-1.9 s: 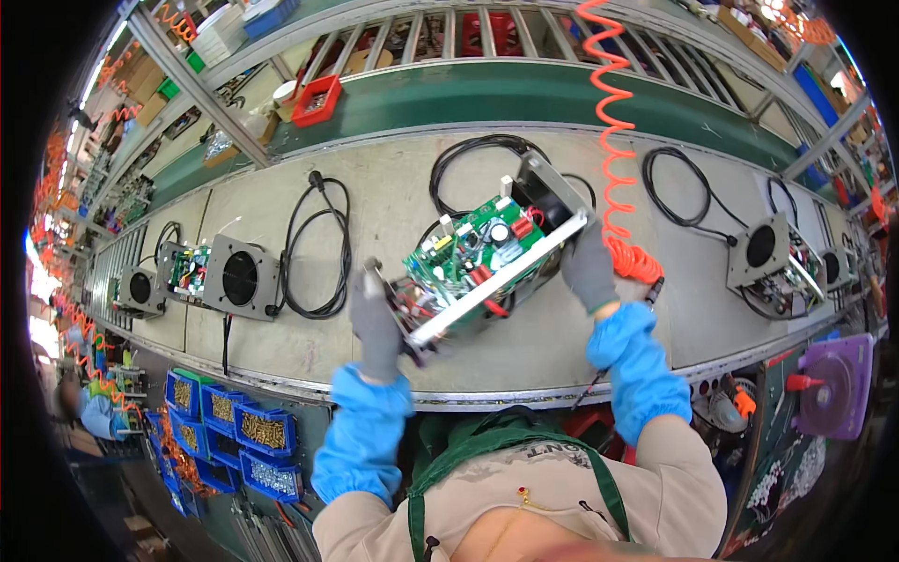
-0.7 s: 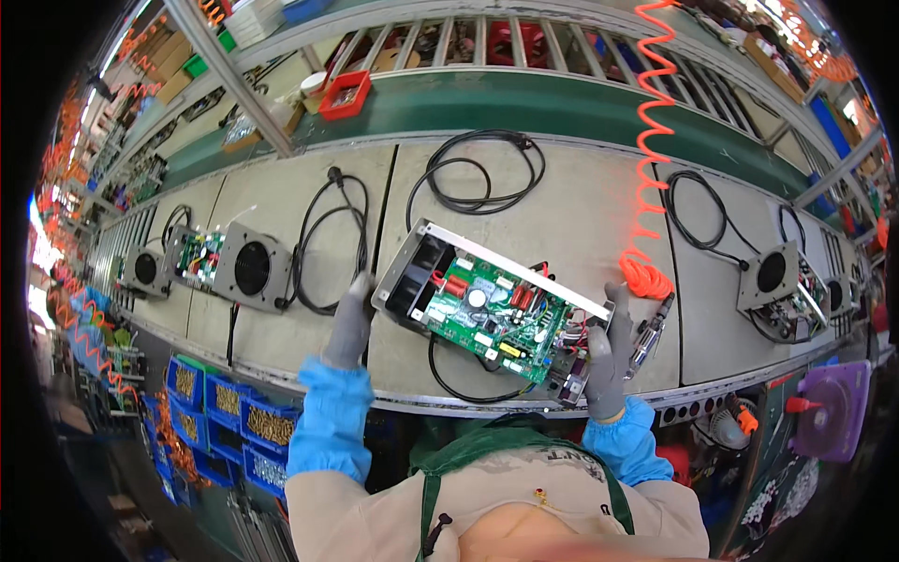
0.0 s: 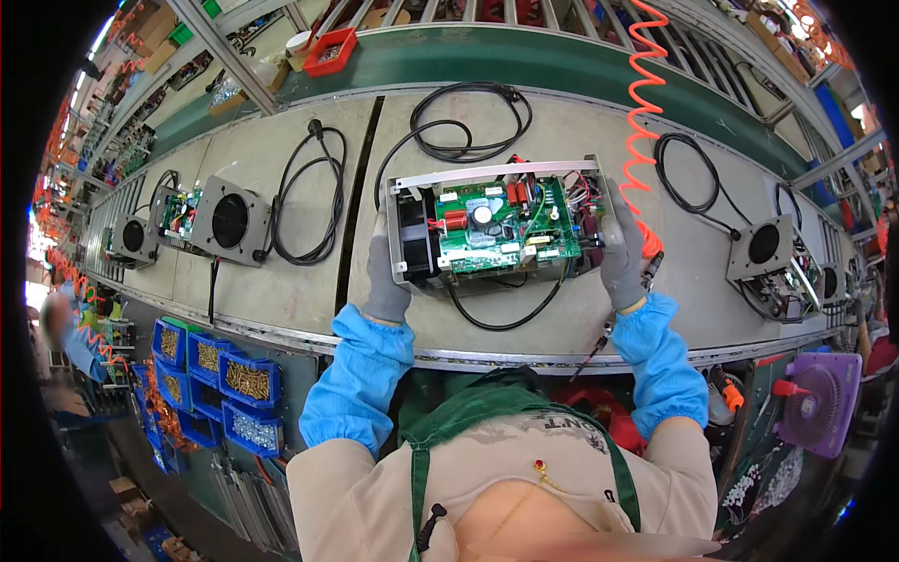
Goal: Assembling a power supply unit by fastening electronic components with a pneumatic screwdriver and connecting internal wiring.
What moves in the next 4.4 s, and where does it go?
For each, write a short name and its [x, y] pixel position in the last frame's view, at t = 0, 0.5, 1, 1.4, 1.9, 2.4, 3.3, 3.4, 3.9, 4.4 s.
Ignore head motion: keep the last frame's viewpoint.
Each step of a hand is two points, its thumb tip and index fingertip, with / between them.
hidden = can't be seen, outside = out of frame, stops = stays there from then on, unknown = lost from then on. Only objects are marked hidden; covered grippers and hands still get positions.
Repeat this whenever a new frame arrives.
pneumatic screwdriver: [628, 302] [617, 316] [462, 414] [324, 437] [310, 443] [297, 452] [350, 452] [340, 456] [308, 468] [301, 467]
brass bolt: hidden hidden hidden hidden hidden [301, 355] [361, 343] [355, 343] [314, 352] [323, 344]
left hand: [378, 223]/[404, 208] [416, 330]/[422, 318] [484, 388]/[484, 364] [294, 361]/[286, 356] [258, 374]/[257, 374] [290, 348]/[292, 342] [353, 337]/[364, 338] [349, 337]/[361, 337] [252, 440]/[244, 436] [305, 494]/[295, 494]
right hand: [604, 223]/[608, 186] [632, 306]/[624, 290] [534, 400]/[529, 378] [443, 395]/[432, 381] [413, 405]/[412, 379] [404, 434]/[384, 364] [446, 436]/[429, 370] [441, 438]/[424, 372] [418, 434]/[404, 369] [419, 426]/[411, 359]

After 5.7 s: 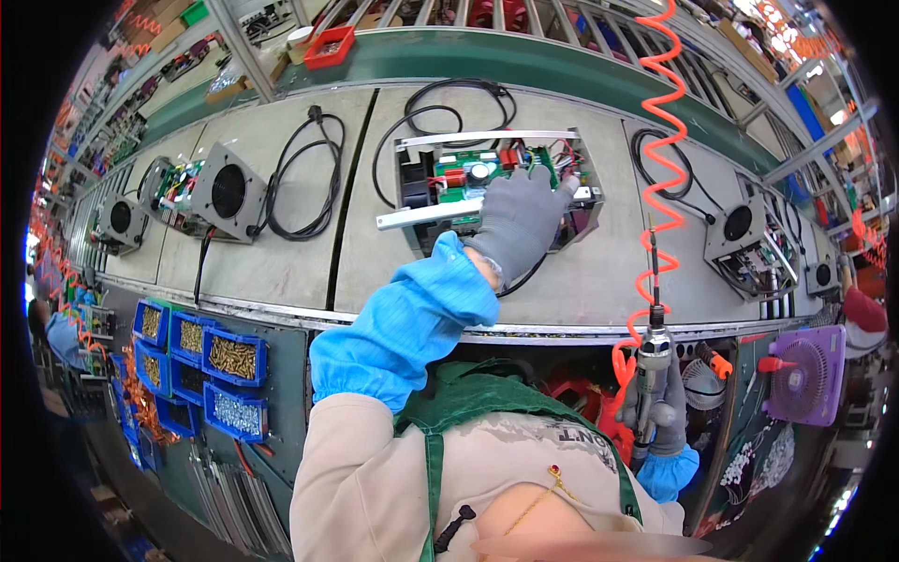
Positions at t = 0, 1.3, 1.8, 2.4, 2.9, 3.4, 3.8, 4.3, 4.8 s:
pneumatic screwdriver: [652, 368] [621, 351] [584, 347] [568, 343] [567, 341] [558, 333] [570, 327] [571, 333] [555, 334]
long metal support strip: [457, 209] [500, 202] stops
brass bolt: [652, 225] [593, 215] [539, 215] [529, 213] [531, 211] hidden hidden hidden hidden
left hand: [535, 210]/[568, 180] [538, 209]/[559, 178] [494, 214]/[517, 178] [506, 207]/[532, 184] [503, 206]/[535, 187] [481, 220]/[489, 172] [345, 351]/[342, 327] [238, 410]/[238, 409] [221, 328]/[219, 324]
right hand: [662, 409]/[659, 336] [631, 384]/[625, 317] [592, 390]/[587, 318] [575, 381]/[574, 314] [571, 377]/[572, 312] [564, 361]/[574, 304] [586, 354]/[565, 327] [580, 354]/[564, 327] [570, 358]/[562, 306]

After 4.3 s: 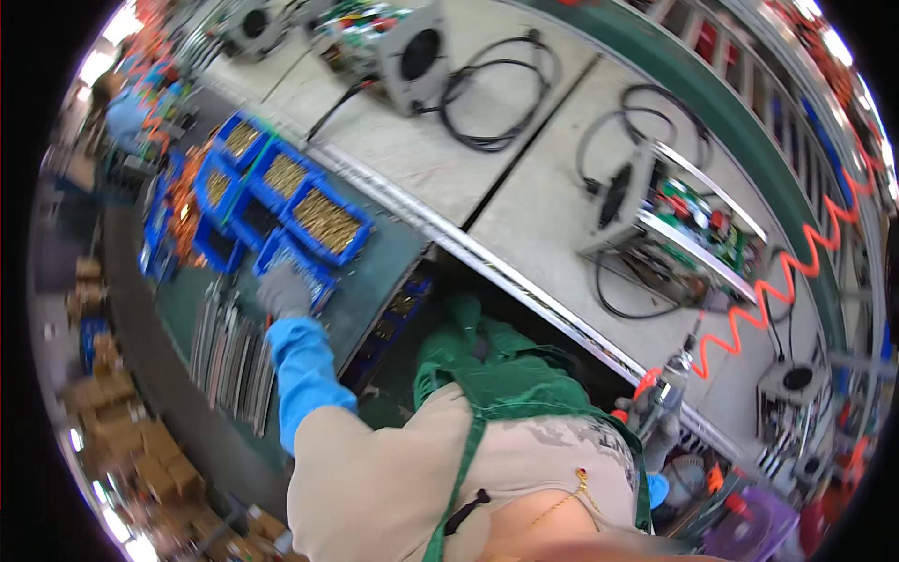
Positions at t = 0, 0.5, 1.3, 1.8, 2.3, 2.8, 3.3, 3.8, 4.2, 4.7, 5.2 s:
pneumatic screwdriver: [667, 389] [662, 386] [663, 386] [663, 386] [663, 389] [660, 386] [665, 386] [662, 391] [640, 389] [639, 425] [622, 406]
left hand: [289, 275]/[288, 273] [339, 194]/[336, 187] [700, 249]/[713, 246] [694, 262]/[708, 253] [697, 264]/[711, 257] [674, 269]/[725, 237] [638, 234]/[643, 206] [632, 234]/[641, 203] [630, 281]/[654, 253] [630, 326]/[629, 337] [620, 277]/[626, 277]
right hand: [669, 413]/[661, 379] [671, 416]/[671, 362] [667, 418]/[670, 360] [666, 420]/[672, 363] [655, 421]/[679, 364] [655, 418]/[675, 363] [669, 416]/[680, 363] [656, 426]/[678, 371] [630, 398]/[655, 366] [627, 447]/[652, 403] [607, 442]/[630, 383]

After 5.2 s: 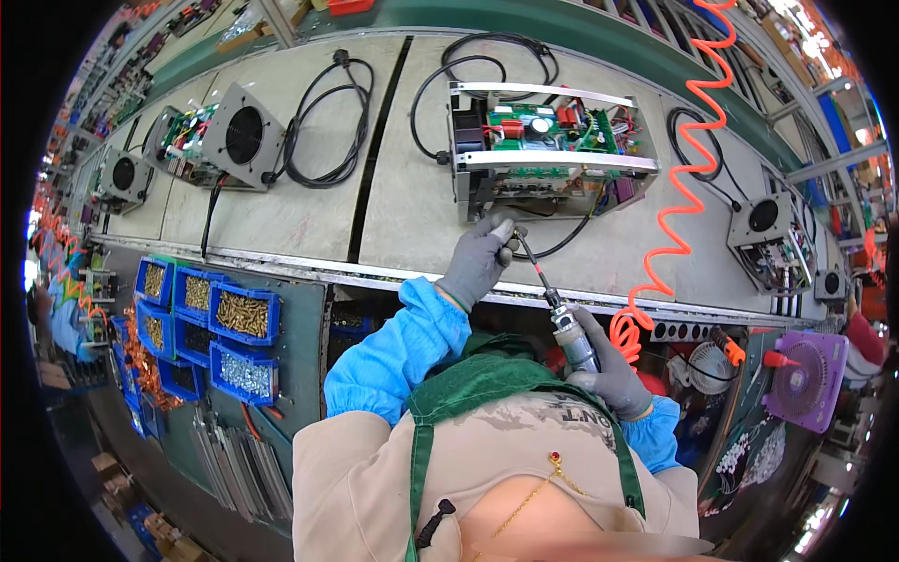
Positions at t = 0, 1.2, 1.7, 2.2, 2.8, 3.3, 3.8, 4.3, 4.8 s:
pneumatic screwdriver: [573, 341] [520, 318] [557, 336] [557, 318] [522, 311] [522, 312] [513, 312] [510, 310] [523, 320]
brass bolt: [517, 235] [417, 225] [465, 204] [507, 173] [508, 167] [511, 167] hidden hidden hidden
left hand: [507, 222]/[515, 219] [238, 351]/[231, 349] [232, 363]/[223, 362] [354, 186]/[365, 184] [491, 126]/[497, 117] [500, 142]/[502, 141] [482, 160]/[489, 147] [489, 161]/[517, 127] [508, 219]/[555, 196]
right hand: [573, 384]/[573, 314] [535, 365]/[515, 286] [565, 390]/[550, 296] [556, 368]/[560, 283] [518, 352]/[540, 273] [512, 350]/[539, 275] [509, 346]/[536, 275] [500, 345]/[534, 273] [507, 364]/[544, 281]

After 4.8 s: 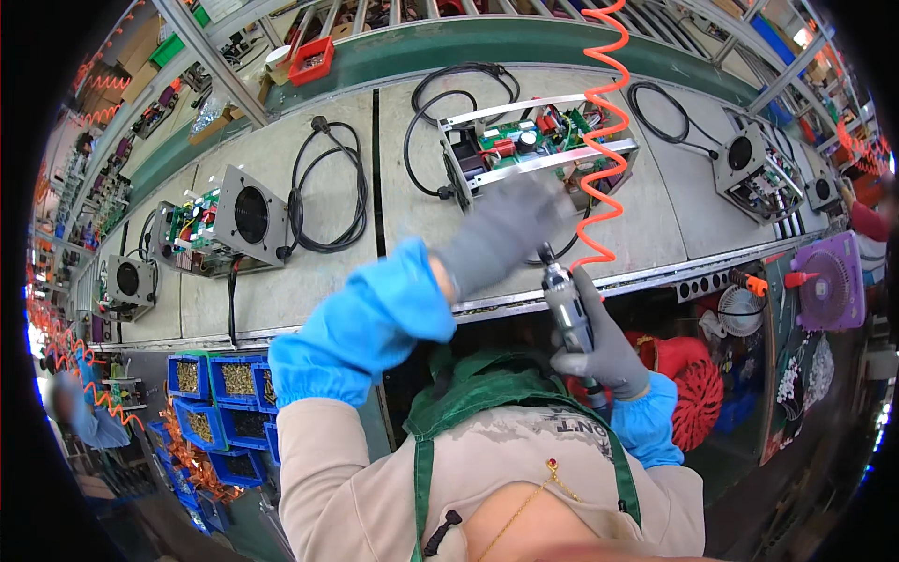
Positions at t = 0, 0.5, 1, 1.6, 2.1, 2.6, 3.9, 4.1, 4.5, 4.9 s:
open power supply unit with green circuit board: [537, 152] [537, 152] [537, 152] [537, 152] [537, 152] [537, 152] [537, 152] [522, 160] stops
pneumatic screwdriver: [567, 311] [615, 308] [546, 245] [525, 226] [552, 222] [651, 158] [655, 97] [648, 88] [611, 70] [651, 50]
left hand: [527, 228]/[562, 195] [566, 329]/[567, 300] [340, 357]/[329, 346] [267, 407]/[256, 407] [294, 387]/[287, 384] [342, 376]/[331, 370] [513, 201]/[499, 193] [512, 202]/[446, 189] [511, 193]/[455, 177] [479, 180]/[425, 171]
right hand: [567, 352]/[573, 273] [586, 347]/[570, 297] [508, 275]/[503, 242] [495, 255]/[494, 218] [519, 239]/[515, 207] [650, 168]/[632, 117] [671, 84]/[646, 54] [669, 72]/[642, 43] [626, 59]/[590, 19] [687, 43]/outside

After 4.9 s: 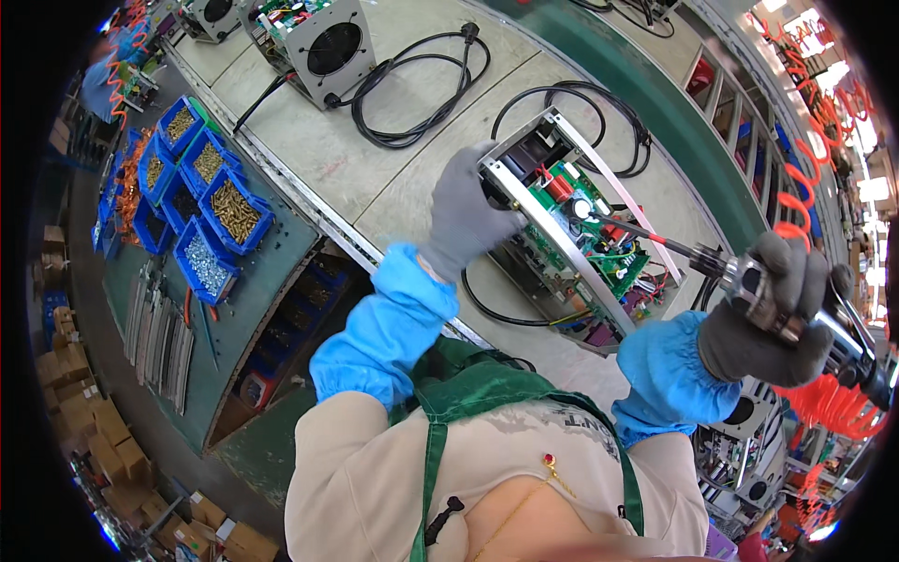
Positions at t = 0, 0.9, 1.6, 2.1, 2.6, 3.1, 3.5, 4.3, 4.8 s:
open power supply unit with green circuit board: [579, 225] [585, 241] [587, 243] [589, 246] [592, 250] [583, 253] stops
pneumatic screwdriver: [787, 306] [727, 208] [691, 173] [647, 121] [604, 64] [615, 78] [622, 76] [776, 235] [765, 219]
left hand: [527, 212]/[492, 157] [541, 216]/[508, 172] [536, 221]/[510, 170] [537, 228]/[514, 169] [547, 229]/[519, 171] [494, 248]/[466, 190] [285, 243]/[277, 235] [506, 152]/[521, 182] [536, 134]/[541, 161]
right hand: [818, 345]/[846, 276] [758, 224]/[767, 115] [705, 167]/[708, 71] [642, 118]/[626, 4] [576, 57]/outside [588, 64]/[565, 4] [612, 63]/outside [833, 264]/[843, 158] [813, 235]/[824, 149]

